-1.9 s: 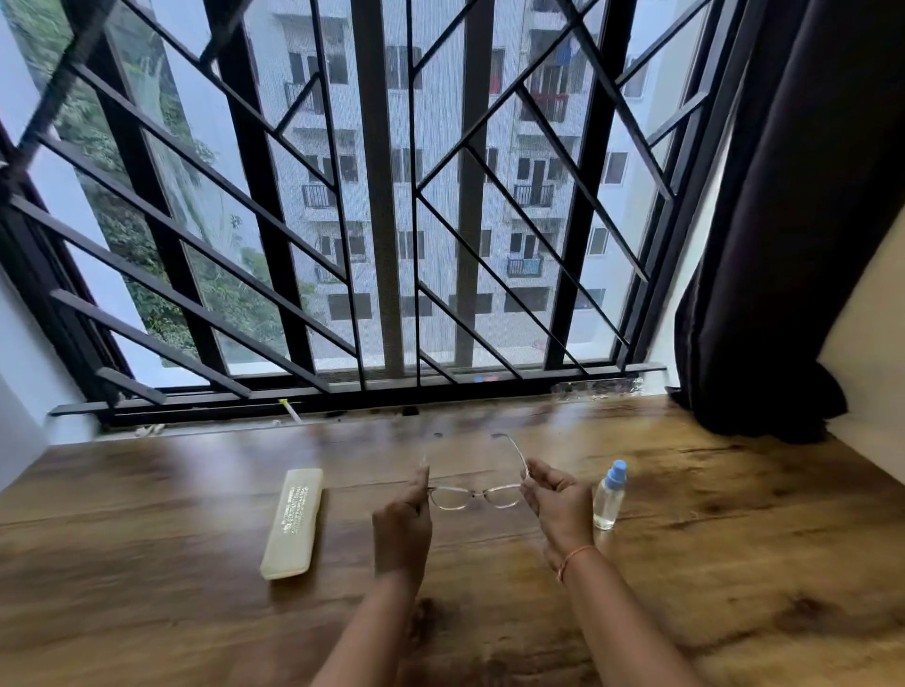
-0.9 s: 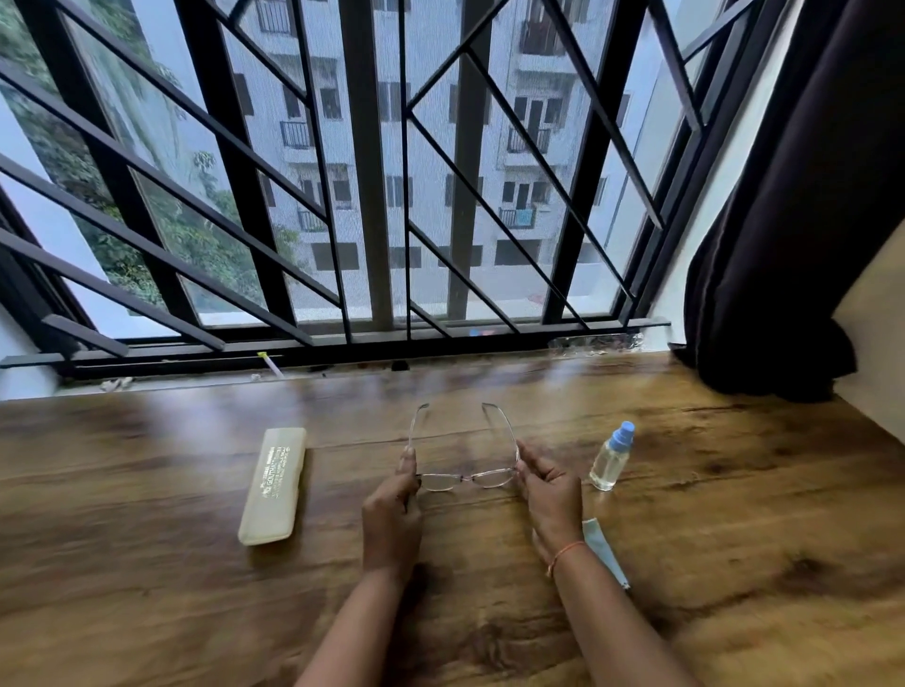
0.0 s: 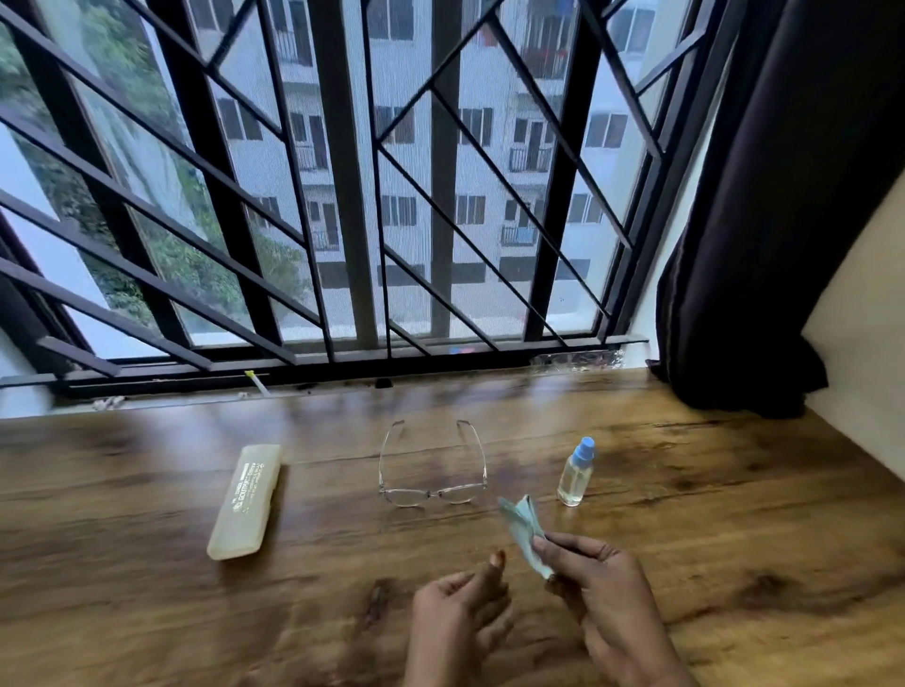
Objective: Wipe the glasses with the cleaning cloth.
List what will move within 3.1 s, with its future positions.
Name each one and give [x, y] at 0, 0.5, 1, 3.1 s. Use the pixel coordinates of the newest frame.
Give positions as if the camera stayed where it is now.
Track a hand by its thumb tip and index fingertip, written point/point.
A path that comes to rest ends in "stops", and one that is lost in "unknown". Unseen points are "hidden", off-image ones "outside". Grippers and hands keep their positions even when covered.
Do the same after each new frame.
pale green cleaning cloth: [526, 533] [529, 542] [480, 513] hidden
left hand: [504, 564]/[504, 586] [513, 547]/[546, 553] [460, 512]/[493, 520] unknown
right hand: [526, 552]/[529, 546] [553, 546]/[549, 548] [462, 551]/[467, 533] unknown

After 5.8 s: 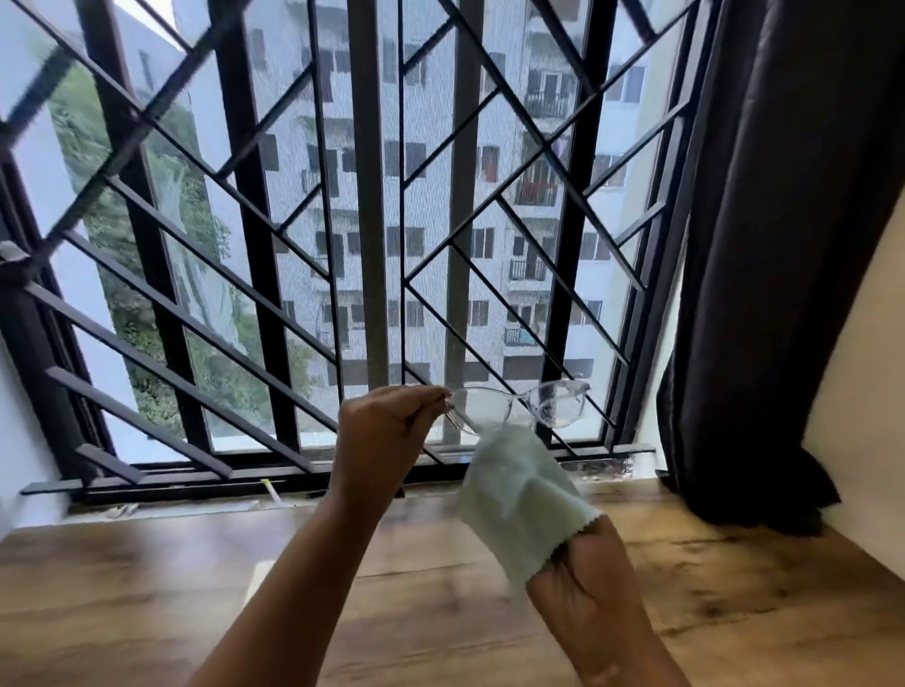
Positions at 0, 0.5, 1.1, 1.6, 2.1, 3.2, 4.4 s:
thin-framed eyeglasses: hidden [533, 379] [531, 368] [531, 372] [526, 378] [498, 340] [502, 361]
pale green cleaning cloth: hidden [493, 432] [495, 390] [487, 384] [484, 405] [463, 369] [462, 382]

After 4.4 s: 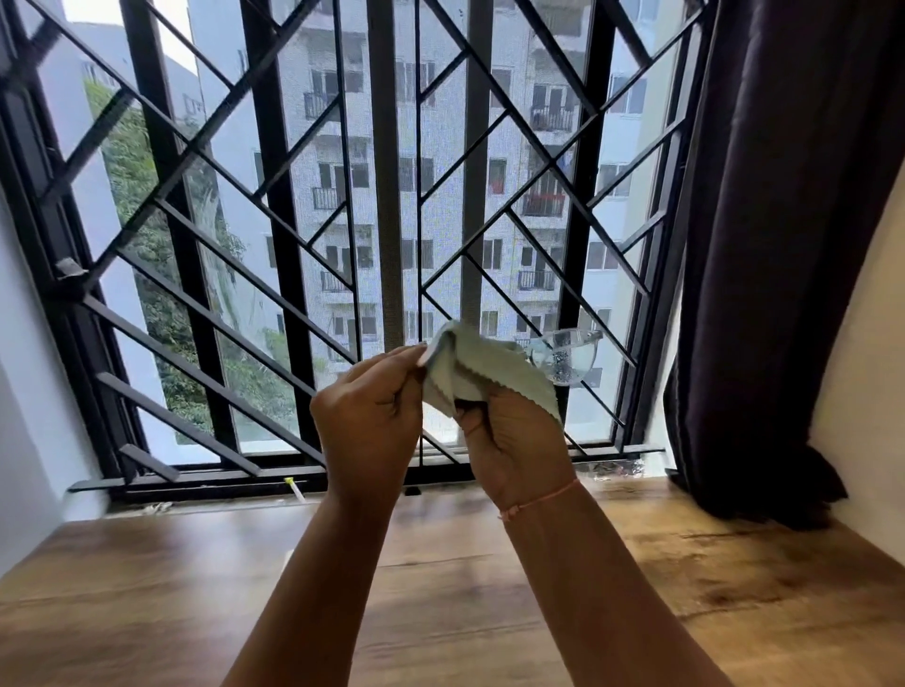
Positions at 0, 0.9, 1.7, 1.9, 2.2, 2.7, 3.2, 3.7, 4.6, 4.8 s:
thin-framed eyeglasses: [516, 351] [513, 345] [509, 361] [512, 396] [501, 404] [525, 406] [525, 411] [496, 398] [495, 414] [512, 418]
pale green cleaning cloth: [482, 368] [487, 366] [493, 389] [498, 417] [475, 426] [493, 419] [481, 426] [469, 421] [463, 443] [467, 427]
left hand: [415, 355]/[421, 342] [404, 353]/[419, 333] [407, 371]/[417, 352] [416, 386]/[421, 369] [407, 397]/[411, 381] [429, 406]/[440, 393] [437, 416]/[439, 399] [398, 398]/[404, 383] [401, 404]/[407, 390] [411, 415]/[421, 401]
right hand: [454, 346]/[464, 337] [479, 354]/[477, 340] [476, 379]/[491, 359] [457, 403]/[481, 386] [458, 407]/[468, 393] [474, 402]/[478, 381] [444, 432]/[460, 401] [452, 445]/[460, 390] [437, 447]/[447, 419] [459, 402]/[452, 390]

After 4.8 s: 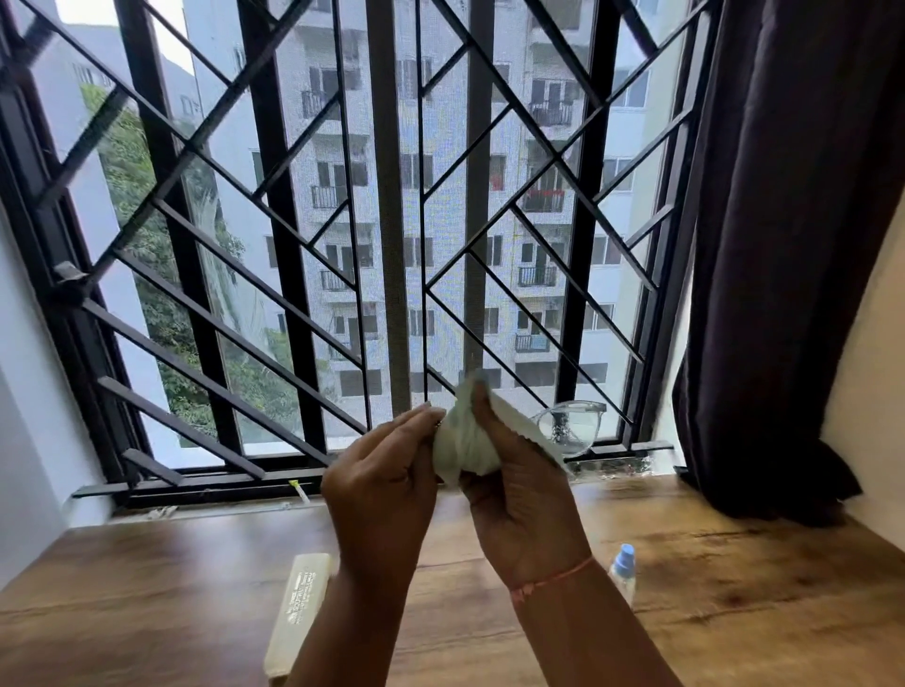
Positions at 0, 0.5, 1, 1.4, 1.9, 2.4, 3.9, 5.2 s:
thin-framed eyeglasses: [526, 422] [521, 423] [498, 407] [514, 423] [504, 411] [482, 421] [455, 486] [493, 502]
pale green cleaning cloth: [481, 432] [489, 451] [495, 440] [477, 445] [509, 431] [536, 443] [505, 511] [530, 517]
left hand: [421, 420]/[431, 405] [421, 416]/[429, 401] [403, 405]/[404, 391] [420, 418]/[425, 404] [413, 416]/[416, 403] [385, 412]/[389, 398] [367, 471]/[367, 450] [411, 487]/[409, 474]
right hand: [472, 406]/[464, 393] [448, 456]/[460, 423] [472, 427]/[475, 404] [453, 446]/[460, 415] [514, 419]/[504, 391] [508, 440]/[497, 410] [470, 503]/[468, 483] [501, 502]/[497, 479]

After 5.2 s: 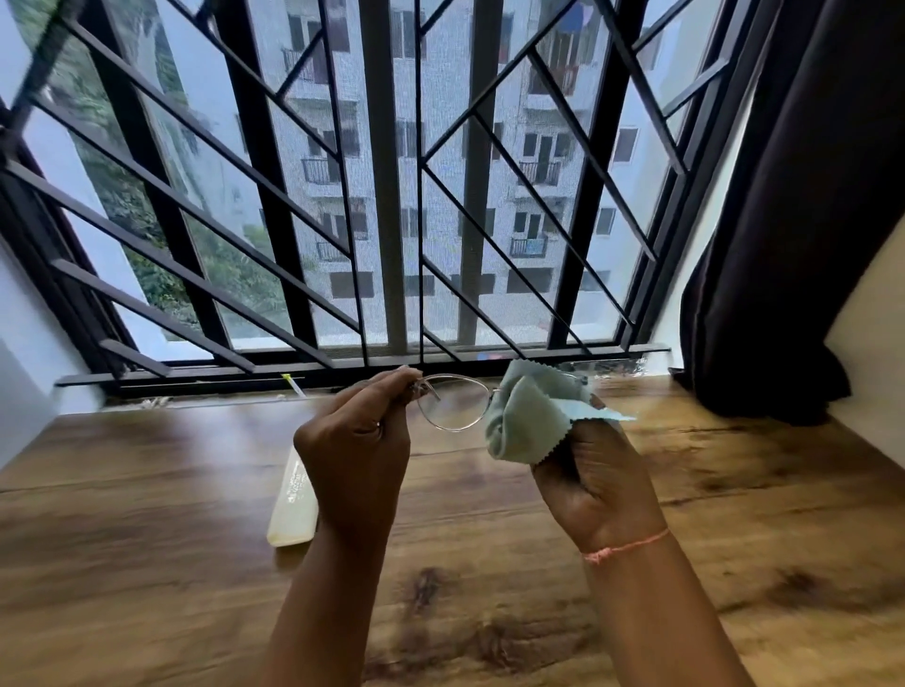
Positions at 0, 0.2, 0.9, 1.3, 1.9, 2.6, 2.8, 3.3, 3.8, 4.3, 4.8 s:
thin-framed eyeglasses: [498, 395] [509, 390] [473, 363] [472, 350] [506, 346] [509, 340] [511, 335] [538, 347] [524, 354] [521, 345] [496, 362]
pale green cleaning cloth: [539, 411] [568, 390] [542, 368] [519, 366] [532, 358] [491, 389] [497, 380] [492, 368] [498, 398] [506, 366] [577, 381]
left hand: [408, 378]/[406, 364] [421, 378]/[419, 360] [384, 349]/[381, 335] [387, 340]/[386, 325] [419, 344]/[422, 329] [411, 342]/[417, 330] [414, 339]/[419, 330] [441, 351]/[457, 339] [416, 356]/[428, 337] [423, 355]/[430, 342] [401, 356]/[388, 334]
right hand: [509, 395]/[504, 371] [548, 364]/[545, 355] [539, 339]/[530, 337] [497, 354]/[492, 343] [494, 345]/[494, 323] [465, 412]/[459, 357] [469, 413]/[466, 348] [481, 344]/[480, 331] [466, 398]/[478, 345] [522, 341]/[513, 318] [598, 348]/[586, 343]

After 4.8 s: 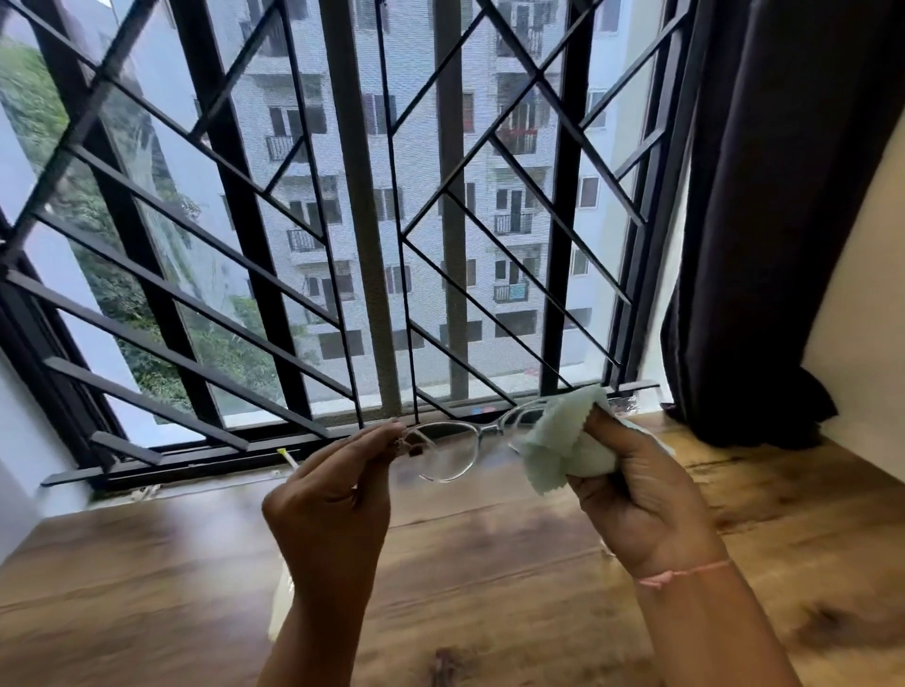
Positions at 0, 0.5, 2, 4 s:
thin-framed eyeglasses: [489, 429] [460, 430] [490, 425] [459, 401]
pale green cleaning cloth: [568, 439] [594, 438] [604, 479] [522, 446]
left hand: [398, 432]/[383, 412] [399, 447]/[381, 410] [425, 431]/[439, 423] [406, 409]/[417, 407]
right hand: [583, 406]/[572, 401] [569, 422]/[560, 390] [571, 468]/[572, 412] [537, 410]/[520, 384]

